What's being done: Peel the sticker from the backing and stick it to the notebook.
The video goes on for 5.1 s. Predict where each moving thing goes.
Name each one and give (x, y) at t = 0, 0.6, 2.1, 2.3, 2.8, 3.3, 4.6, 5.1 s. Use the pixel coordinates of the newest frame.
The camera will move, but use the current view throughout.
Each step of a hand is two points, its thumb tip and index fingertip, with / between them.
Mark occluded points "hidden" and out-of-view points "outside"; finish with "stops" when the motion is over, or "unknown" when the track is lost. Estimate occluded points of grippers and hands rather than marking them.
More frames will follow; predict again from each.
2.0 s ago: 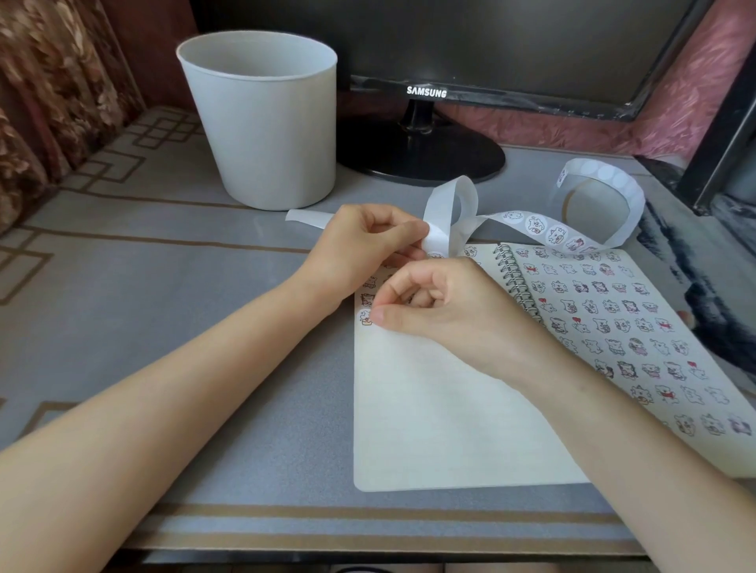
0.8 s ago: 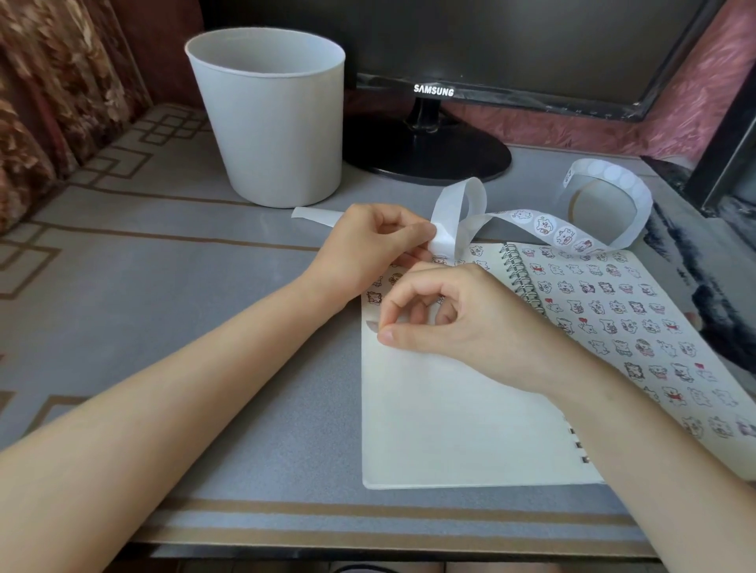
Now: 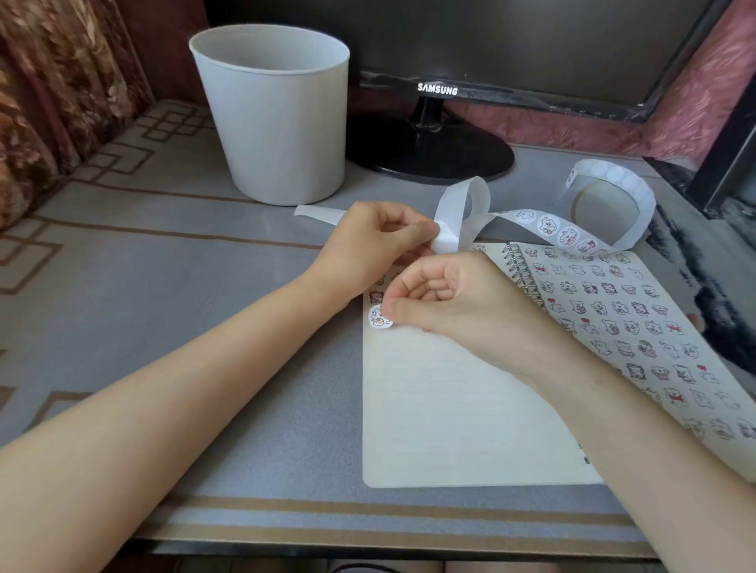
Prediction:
white sticker backing strip: (450, 232) (451, 233) (451, 234) (451, 234) (446, 230) (446, 224) (460, 220) (464, 212)
left hand: (434, 227)/(434, 242) (434, 227)/(435, 244) (434, 226)/(432, 244) (434, 226)/(432, 244) (432, 221)/(429, 236) (431, 218)/(433, 233) (452, 222)/(455, 229) (454, 221)/(456, 226)
right hand: (377, 310)/(378, 306) (375, 310)/(380, 310) (365, 318)/(382, 309) (368, 314)/(383, 297) (377, 299)/(390, 294) (398, 282)/(403, 279) (462, 220)/(466, 216) (463, 220)/(469, 217)

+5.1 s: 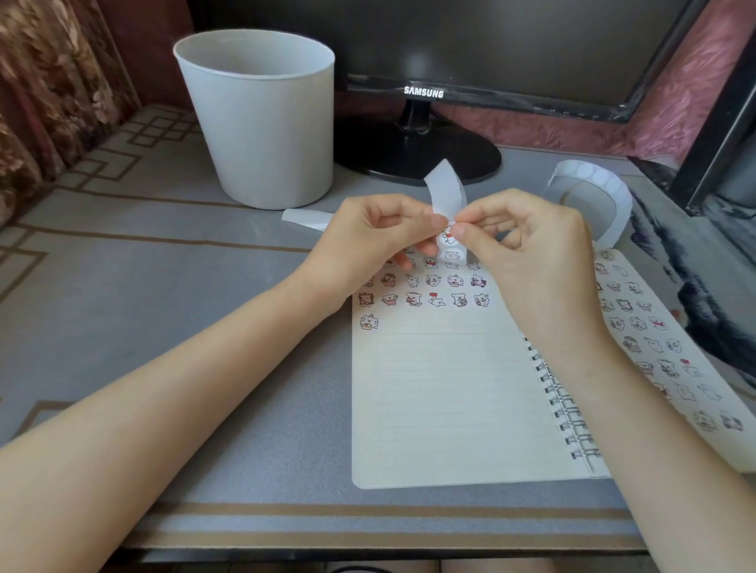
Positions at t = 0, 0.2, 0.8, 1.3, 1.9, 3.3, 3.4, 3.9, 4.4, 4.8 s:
white sticker backing strip: (450, 214) (450, 214) (448, 217) (445, 218) (446, 220) (440, 234) stops
round cartoon sticker with red bow: (449, 235) (450, 234) (448, 237) (449, 240) (448, 244) (396, 318) stops
left hand: (441, 223)/(443, 227) (439, 221)/(443, 227) (441, 224)/(444, 232) (440, 226)/(443, 234) (439, 229)/(438, 242) (427, 224)/(426, 237) stops
right hand: (450, 222)/(455, 219) (450, 222)/(454, 215) (449, 226)/(452, 222) (449, 228)/(450, 226) (450, 231)/(454, 228) (383, 307)/(396, 310) (384, 307)/(397, 310) (384, 310)/(397, 313) (397, 295)/(407, 291) (395, 298)/(407, 292)

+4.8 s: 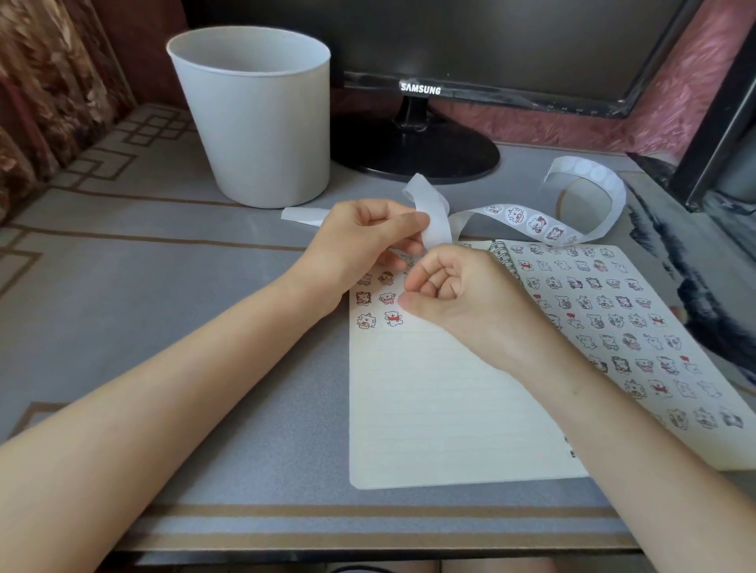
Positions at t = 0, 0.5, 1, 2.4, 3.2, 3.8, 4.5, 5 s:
round cartoon sticker: hidden hidden (450, 232) (419, 314) stops
left hand: (423, 218)/(423, 231) (426, 210)/(427, 226) (436, 218)/(441, 225) (427, 223)/(426, 237) (427, 226)/(428, 239) (427, 226)/(428, 239) (430, 223)/(430, 238) (435, 220)/(436, 235)
right hand: (392, 296)/(404, 290) (446, 234)/(452, 222) (451, 226)/(456, 214) (409, 300)/(417, 305) (407, 303)/(415, 306) (404, 305)/(422, 301) (417, 301)/(428, 290) (452, 240)/(454, 225)

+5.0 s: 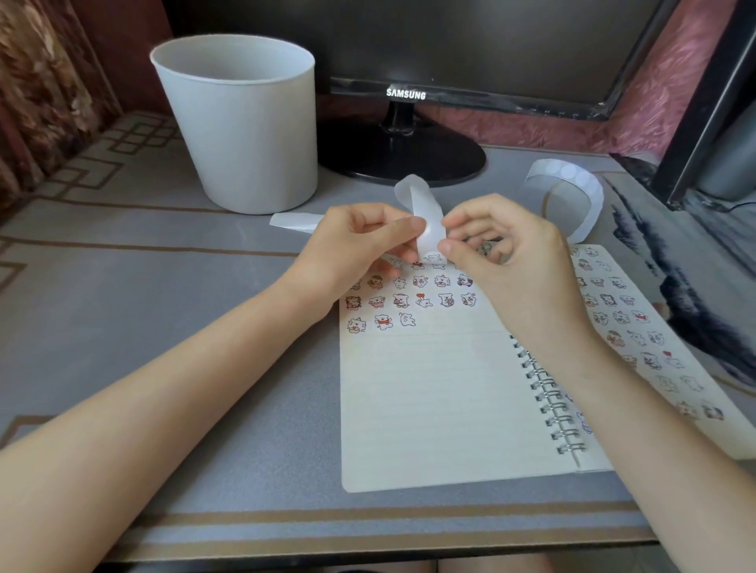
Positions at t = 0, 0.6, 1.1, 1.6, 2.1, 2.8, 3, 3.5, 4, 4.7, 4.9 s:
round cartoon sticker: (433, 258) (441, 250) (439, 248) (440, 249) (438, 252) (433, 307) (431, 315) stops
left hand: (422, 223)/(422, 238) (433, 237)/(433, 246) (430, 232)/(433, 247) (435, 235)/(436, 246) (433, 239)/(428, 252) (422, 234)/(420, 251) stops
right hand: (439, 243)/(440, 228) (450, 232)/(446, 224) (445, 242)/(443, 237) (442, 243)/(442, 240) (443, 244)/(446, 245) (429, 299)/(430, 297) (427, 305)/(428, 303) (424, 307)/(426, 306) (420, 309)/(426, 309) (420, 307)/(428, 292) (437, 273)/(443, 268)

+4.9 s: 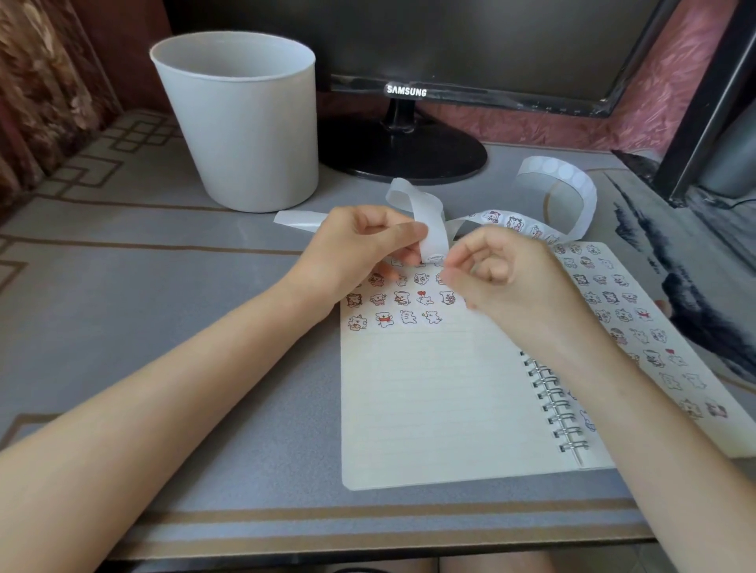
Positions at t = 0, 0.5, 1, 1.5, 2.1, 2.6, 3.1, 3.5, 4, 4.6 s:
round cartoon sticker: hidden (441, 255) (449, 249) (447, 253) (454, 253) (454, 307) (456, 313) stops
left hand: (422, 227)/(419, 245) (424, 219)/(426, 233) (435, 238)/(439, 248) (441, 243)/(447, 246) (434, 237)/(434, 251) (429, 234)/(426, 255) stops
right hand: (438, 271)/(444, 266) (443, 252)/(446, 244) (453, 240)/(452, 233) (447, 248)/(452, 243) (446, 251)/(450, 253) (445, 295)/(450, 295) (446, 302)/(454, 304) (444, 303)/(455, 306) (452, 306)/(459, 295) (457, 251)/(467, 245)

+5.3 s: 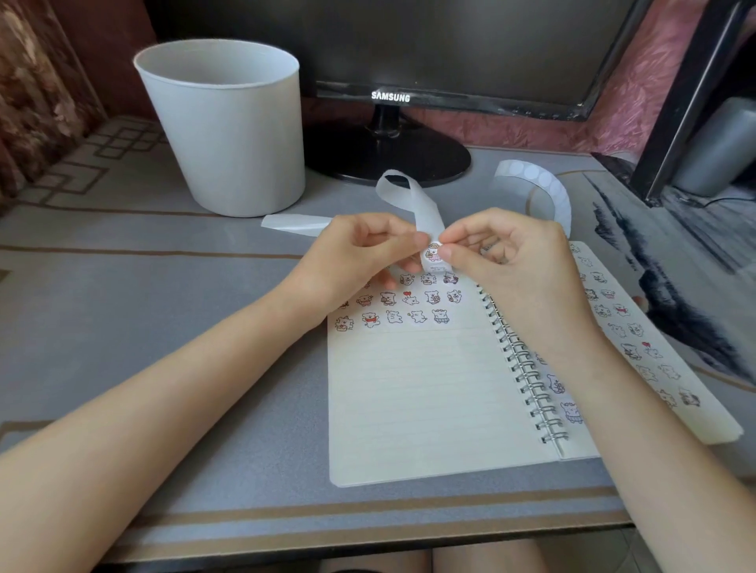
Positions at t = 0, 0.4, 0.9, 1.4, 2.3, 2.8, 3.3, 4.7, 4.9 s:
white sticker backing strip: (432, 230) (431, 231) (426, 228) (425, 248) (426, 248) (425, 249) (426, 248) (410, 222) (411, 221)
round pink cartoon sticker: (433, 253) (434, 254) (433, 241) (463, 305) (464, 313) stops
left hand: (424, 237)/(426, 249) (426, 240)/(429, 253) (418, 237)/(412, 258) (416, 240)/(411, 261) (416, 240)/(411, 263) (417, 240)/(412, 263) (418, 240)/(411, 263) (397, 203)/(403, 219) (396, 200)/(404, 216)
right hand: (436, 248)/(438, 240) (436, 252)/(438, 246) (438, 244)/(441, 242) (453, 298)/(462, 295) (454, 302)/(462, 302) (450, 305)/(464, 306) (454, 292)/(472, 283) (414, 230)/(420, 219) (417, 229)/(418, 217)

